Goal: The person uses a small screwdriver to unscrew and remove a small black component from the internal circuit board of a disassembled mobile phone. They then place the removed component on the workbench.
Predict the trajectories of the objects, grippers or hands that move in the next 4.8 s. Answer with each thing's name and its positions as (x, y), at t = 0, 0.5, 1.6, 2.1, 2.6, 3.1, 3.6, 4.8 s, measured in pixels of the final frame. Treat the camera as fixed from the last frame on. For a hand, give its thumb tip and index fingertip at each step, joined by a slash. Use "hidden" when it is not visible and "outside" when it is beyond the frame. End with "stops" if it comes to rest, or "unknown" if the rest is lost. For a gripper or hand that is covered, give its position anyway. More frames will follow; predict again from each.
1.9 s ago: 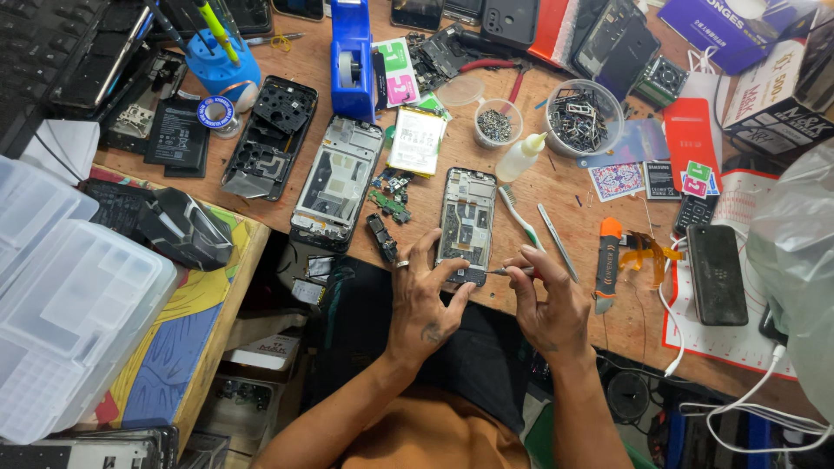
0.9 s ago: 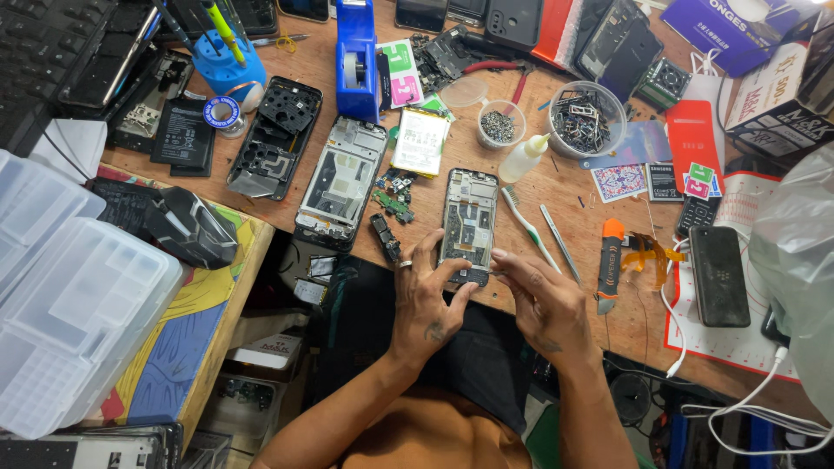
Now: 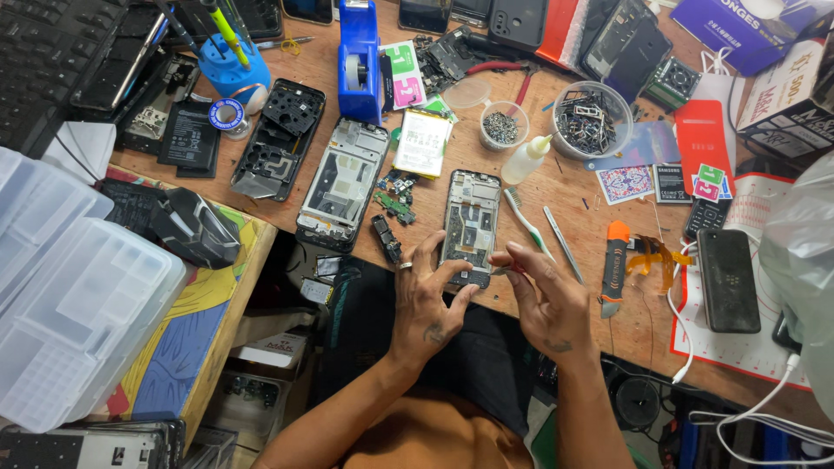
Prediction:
small red-handled screwdriver: (506, 270) (508, 271) (536, 266) (556, 267) (550, 264) (526, 269) (498, 269) (490, 272)
left hand: (476, 292)/(469, 267) (477, 291)/(469, 267) (481, 288)/(468, 250) (491, 254)/(488, 251) (509, 127)/(517, 112) (478, 269)/(482, 252) (470, 294)/(468, 248) (467, 295)/(467, 254)
right hand: (506, 274)/(509, 243) (491, 284)/(509, 251) (528, 272)/(552, 246) (555, 271)/(593, 250) (550, 271)/(583, 249) (522, 274)/(550, 247) (493, 271)/(510, 244) (476, 274)/(492, 250)

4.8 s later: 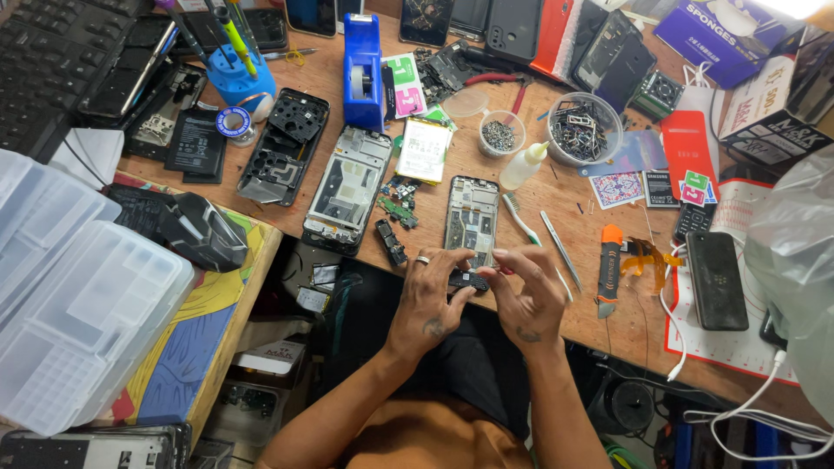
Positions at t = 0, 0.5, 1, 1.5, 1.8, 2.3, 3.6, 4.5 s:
small red-handled screwdriver: (495, 268) (493, 260) (496, 262) (517, 259) (543, 259) (554, 270) (507, 262) (472, 265)
left hand: (471, 292)/(471, 252) (472, 290)/(473, 251) (473, 291)/(471, 252) (480, 281)/(475, 259) (484, 262)/(483, 257) (508, 135)/(515, 123) (472, 421)/(475, 396) (466, 287)/(463, 253)
right hand: (481, 271)/(496, 246) (494, 267)/(502, 236) (483, 270)/(505, 236) (511, 262)/(540, 230) (538, 263)/(578, 237) (549, 273)/(589, 249) (493, 272)/(520, 244) (472, 268)/(476, 246)

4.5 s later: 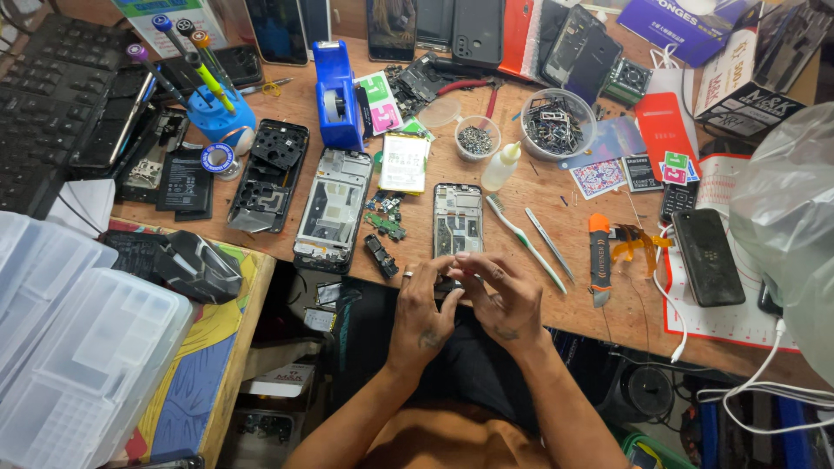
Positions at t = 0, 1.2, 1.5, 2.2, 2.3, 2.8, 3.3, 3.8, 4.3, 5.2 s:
small red-handled screwdriver: (460, 270) (468, 266) (467, 266) (485, 259) (489, 263) (540, 261) (540, 264) (478, 267) (451, 267) (437, 275)
left hand: (459, 292)/(451, 259) (461, 292)/(452, 259) (462, 292)/(453, 259) (462, 284)/(456, 263) (464, 278)/(460, 267) (469, 169)/(473, 165) (457, 165)/(463, 150) (468, 301)/(444, 252) (458, 297)/(438, 252) (449, 296)/(435, 254)
right hand: (461, 273)/(461, 251) (468, 278)/(474, 246) (471, 274)/(475, 242) (490, 265)/(506, 232) (494, 267)/(512, 234) (544, 268)/(577, 239) (540, 269)/(570, 242) (478, 277)/(497, 252) (453, 276)/(463, 251) (433, 277)/(433, 257)

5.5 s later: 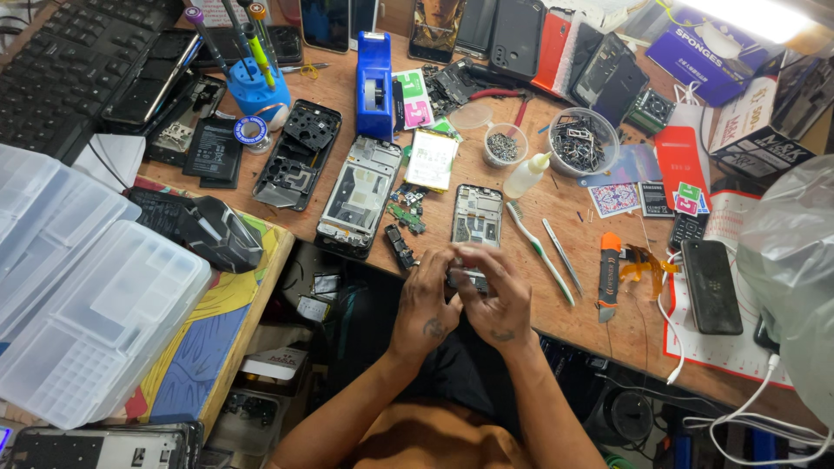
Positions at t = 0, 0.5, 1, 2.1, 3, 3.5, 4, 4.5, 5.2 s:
small red-handled screwdriver: (463, 263) (465, 265) (467, 261) (464, 263) (489, 260) (540, 261) (543, 266) (520, 269) (486, 271)
left hand: (469, 286)/(458, 249) (471, 292)/(463, 248) (467, 289)/(459, 243) (464, 290)/(459, 244) (464, 277)/(461, 260) (479, 211)/(478, 208) (517, 128)/(516, 125) (476, 266)/(480, 242) (465, 290)/(463, 271)
right hand: (454, 274)/(457, 251) (463, 268)/(468, 247) (462, 279)/(470, 250) (456, 276)/(469, 253) (495, 266)/(517, 238) (542, 267)/(576, 241) (542, 272)/(572, 247) (517, 272)/(542, 250) (482, 280)/(496, 257)

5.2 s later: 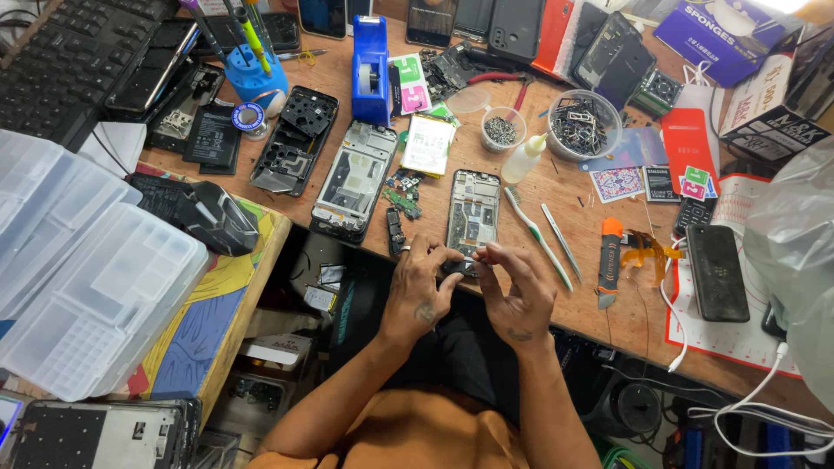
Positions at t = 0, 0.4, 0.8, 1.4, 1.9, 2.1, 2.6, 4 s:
small red-handled screwdriver: (480, 257) (470, 266) (468, 268) (472, 267) (484, 262) (488, 264) (500, 261) (517, 264)
left hand: (460, 277)/(458, 258) (459, 278)/(457, 258) (459, 279)/(457, 258) (458, 277)/(458, 258) (457, 277)/(458, 257) (459, 278)/(459, 257) (473, 281)/(467, 263) (476, 285)/(482, 256)
right hand: (476, 266)/(488, 242) (472, 272)/(473, 254) (475, 275)/(470, 260) (464, 280)/(472, 260) (485, 271)/(494, 245) (479, 270)/(494, 249) (501, 267)/(520, 246) (518, 263)/(538, 242)

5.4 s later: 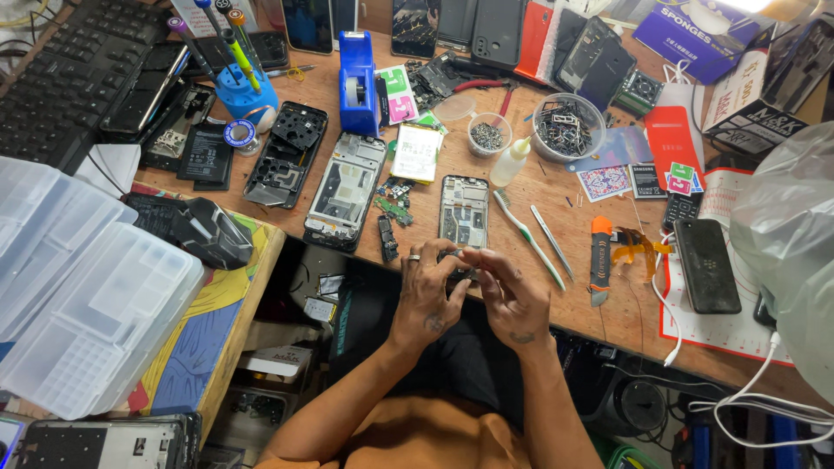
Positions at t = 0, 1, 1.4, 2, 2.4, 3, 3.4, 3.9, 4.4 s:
small red-handled screwdriver: (474, 270) (481, 269) (479, 268) (479, 271) (488, 274) (502, 268) (529, 268) (534, 271) (508, 271)
left hand: (468, 283)/(466, 265) (469, 284)/(468, 265) (469, 285)/(468, 264) (469, 284)/(466, 268) (469, 289)/(466, 260) (472, 282)/(470, 269) (469, 206)/(467, 202) (480, 131)/(491, 117) (475, 282)/(477, 268)
right hand: (479, 273)/(477, 250) (481, 275)/(485, 255) (482, 276)/(487, 253) (475, 279)/(485, 262) (481, 277)/(496, 259) (503, 272)/(521, 251) (535, 275)/(560, 256) (535, 279)/(559, 261) (511, 274)/(527, 256)

